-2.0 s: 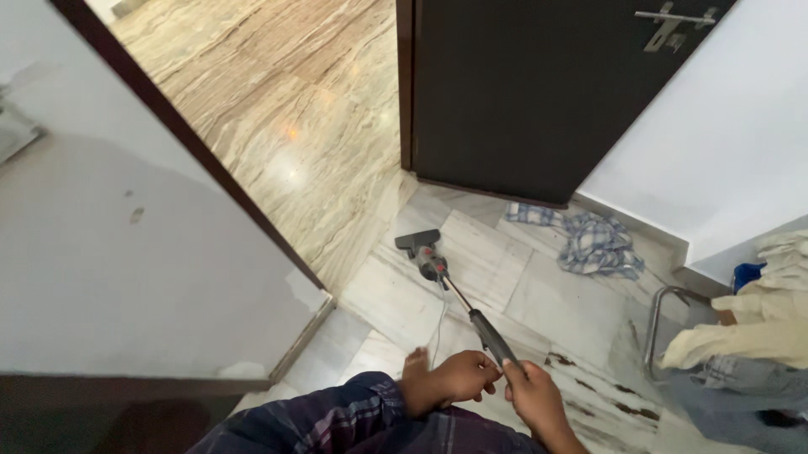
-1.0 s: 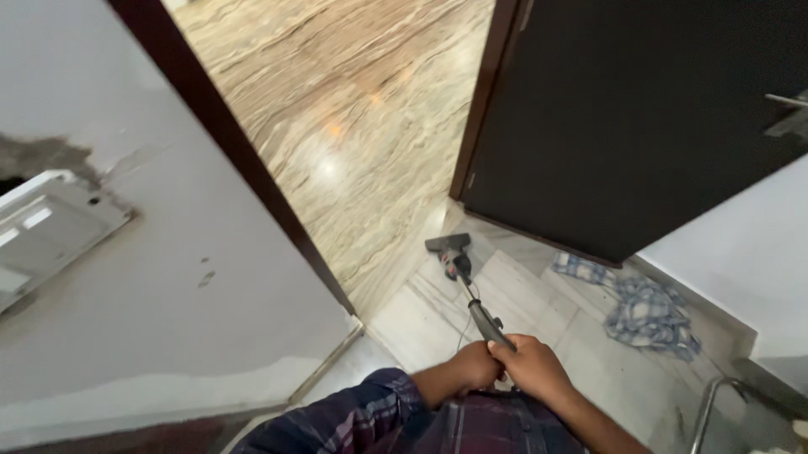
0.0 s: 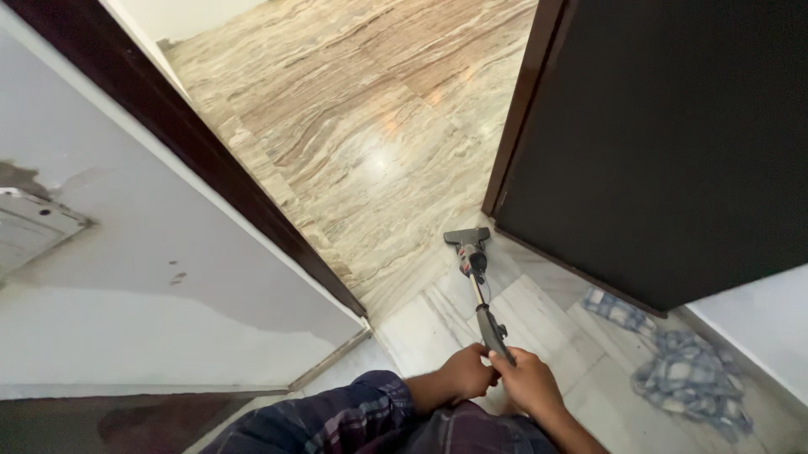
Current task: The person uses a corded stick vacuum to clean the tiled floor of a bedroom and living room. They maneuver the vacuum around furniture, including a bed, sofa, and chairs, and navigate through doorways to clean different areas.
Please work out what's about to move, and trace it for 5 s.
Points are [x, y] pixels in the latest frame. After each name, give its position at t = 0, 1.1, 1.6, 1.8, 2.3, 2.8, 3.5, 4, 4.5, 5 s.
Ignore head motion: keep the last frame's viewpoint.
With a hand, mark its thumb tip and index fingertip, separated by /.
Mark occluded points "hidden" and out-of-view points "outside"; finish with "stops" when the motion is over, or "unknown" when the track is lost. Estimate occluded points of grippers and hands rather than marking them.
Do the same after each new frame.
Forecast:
grey corded stick vacuum: [476, 285] [542, 262] [520, 227] [494, 215] [451, 185] [434, 157] [453, 123] [396, 131] [313, 119] [282, 106]
left hand: [499, 372]/[489, 360] [621, 327]/[600, 292] [579, 261]/[572, 237] [553, 249]/[543, 226] [492, 210]/[488, 188] [489, 167]/[455, 165] [480, 126]/[449, 140] [416, 136]/[435, 144] [360, 102]/[338, 113] [327, 106]/[311, 115]
right hand: [491, 352]/[494, 366] [625, 308]/[628, 296] [595, 231]/[600, 230] [564, 223]/[568, 219] [507, 176]/[511, 175] [480, 144]/[484, 143] [474, 85]/[479, 86] [431, 92]/[439, 95] [352, 123]/[345, 138] [322, 119]/[322, 138]

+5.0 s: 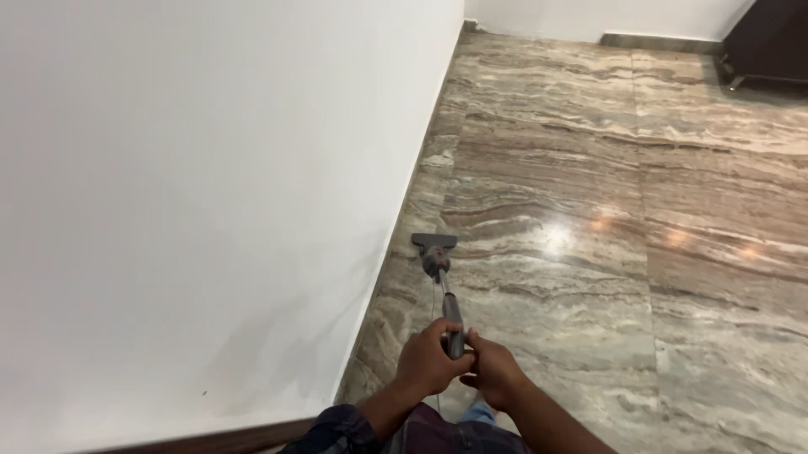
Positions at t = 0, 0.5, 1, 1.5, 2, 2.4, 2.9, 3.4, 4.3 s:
grey corded stick vacuum: [443, 280] [462, 211] [468, 184] [448, 130] [453, 116] [479, 92] [509, 69] [508, 52] [500, 19]
left hand: [475, 358]/[458, 328] [482, 255]/[458, 241] [499, 220]/[487, 210] [458, 154]/[452, 144] [449, 151]/[445, 145] [492, 100]/[486, 95] [526, 93]/[508, 104] [526, 82]/[524, 90] [508, 36]/[495, 43]
right hand: [472, 327]/[450, 345] [480, 249]/[477, 259] [493, 222]/[486, 241] [456, 168]/[457, 151] [445, 171]/[452, 150] [481, 134]/[487, 119] [512, 136]/[522, 130] [518, 121]/[524, 125] [500, 57]/[499, 43]

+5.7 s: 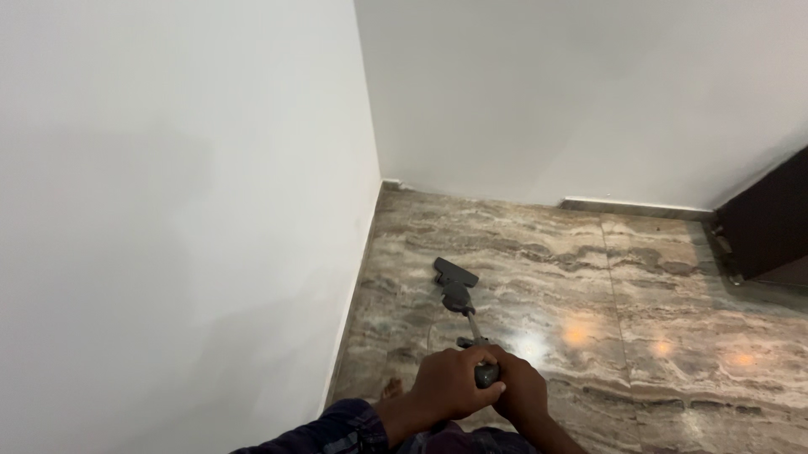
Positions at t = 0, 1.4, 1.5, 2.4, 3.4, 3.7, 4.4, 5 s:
grey corded stick vacuum: [471, 322] [477, 212] [483, 203] [548, 172] [561, 131] [572, 122] [663, 133] [723, 156]
left hand: [500, 389]/[490, 364] [469, 228]/[459, 230] [476, 216]/[467, 217] [532, 183]/[523, 172] [530, 125]/[532, 120] [556, 108]/[552, 109] [641, 118]/[636, 121] [693, 143]/[689, 143]
right hand: [484, 376]/[483, 352] [455, 255]/[457, 250] [460, 244]/[466, 232] [519, 204]/[519, 199] [515, 157]/[523, 153] [534, 150]/[541, 144] [608, 152]/[618, 159] [661, 178]/[665, 179]

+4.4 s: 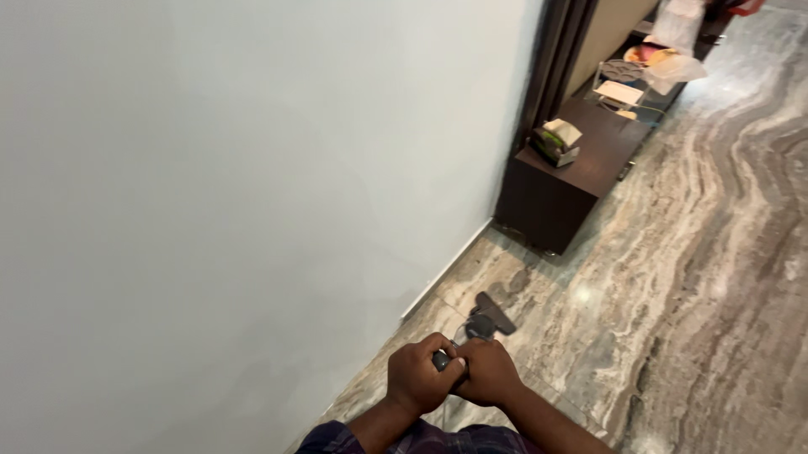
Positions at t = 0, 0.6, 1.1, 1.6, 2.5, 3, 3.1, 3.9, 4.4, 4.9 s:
grey corded stick vacuum: [478, 329] [530, 285] [547, 230] [605, 223] [745, 214] [758, 196] [766, 187] [799, 144] outside outside
left hand: [458, 363]/[451, 359] [515, 322]/[506, 316] [537, 241]/[529, 238] [576, 228]/[566, 229] [722, 243]/[722, 274] [764, 245]/[751, 273] [788, 228]/[779, 253] [795, 163]/[777, 174] outside outside
right hand: [445, 379]/[458, 370] [502, 335]/[504, 330] [523, 268]/[523, 258] [551, 266]/[574, 244] [750, 247]/[717, 260] [775, 245]/[749, 252] [789, 232]/[771, 238] [805, 163]/[805, 177] outside outside

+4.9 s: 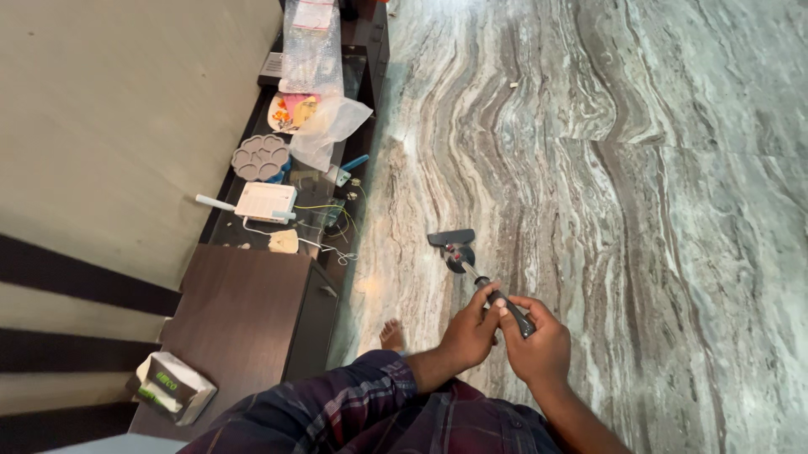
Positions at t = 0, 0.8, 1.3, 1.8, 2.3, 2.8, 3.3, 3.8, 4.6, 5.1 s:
grey corded stick vacuum: [468, 269] [434, 165] [444, 129] [464, 92] [451, 75] [419, 54] [412, 30] [443, 6] outside outside
left hand: [503, 304]/[497, 285] [468, 187]/[471, 190] [472, 161]/[471, 156] [495, 105]/[488, 101] [493, 90]/[475, 75] [450, 86]/[436, 71] [424, 43]/[417, 34] [445, 33]/[439, 29] [484, 10]/[478, 12] outside
right hand: [502, 310]/[511, 300] [473, 205]/[482, 203] [476, 165]/[483, 165] [497, 103]/[499, 104] [488, 97]/[482, 100] [441, 89]/[440, 102] [423, 60]/[415, 67] [440, 41]/[436, 49] [485, 12]/[485, 18] outside

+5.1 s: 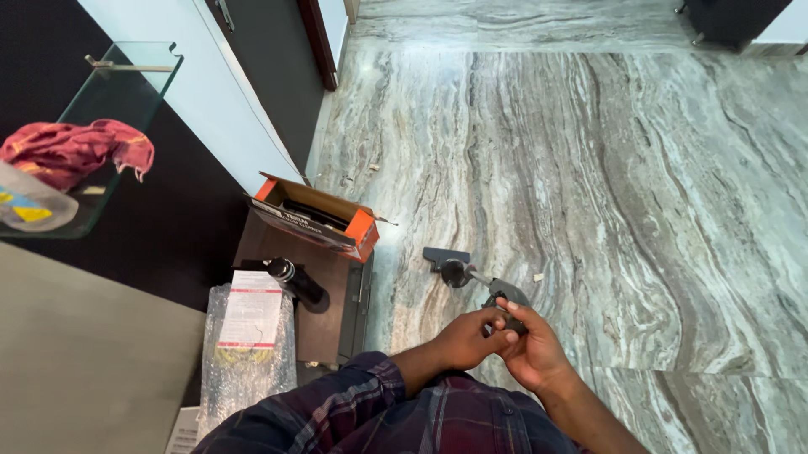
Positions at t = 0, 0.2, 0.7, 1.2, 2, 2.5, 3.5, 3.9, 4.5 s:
grey corded stick vacuum: [476, 276] [469, 256] [462, 221] [493, 157] [491, 99] [463, 63] [441, 38] [448, 1] [442, 2]
left hand: [514, 339]/[503, 333] [495, 324]/[485, 318] [494, 280]/[488, 259] [524, 192]/[516, 197] [532, 136]/[531, 147] [498, 88]/[495, 102] [472, 51]/[467, 59] outside [477, 7]/outside
right hand: [515, 308]/[502, 305] [498, 294]/[488, 290] [487, 257]/[489, 272] [511, 187]/[508, 195] [530, 118]/[530, 131] [497, 70]/[505, 80] [467, 52]/[467, 53] [472, 24]/[461, 35] [466, 36]/[460, 49]

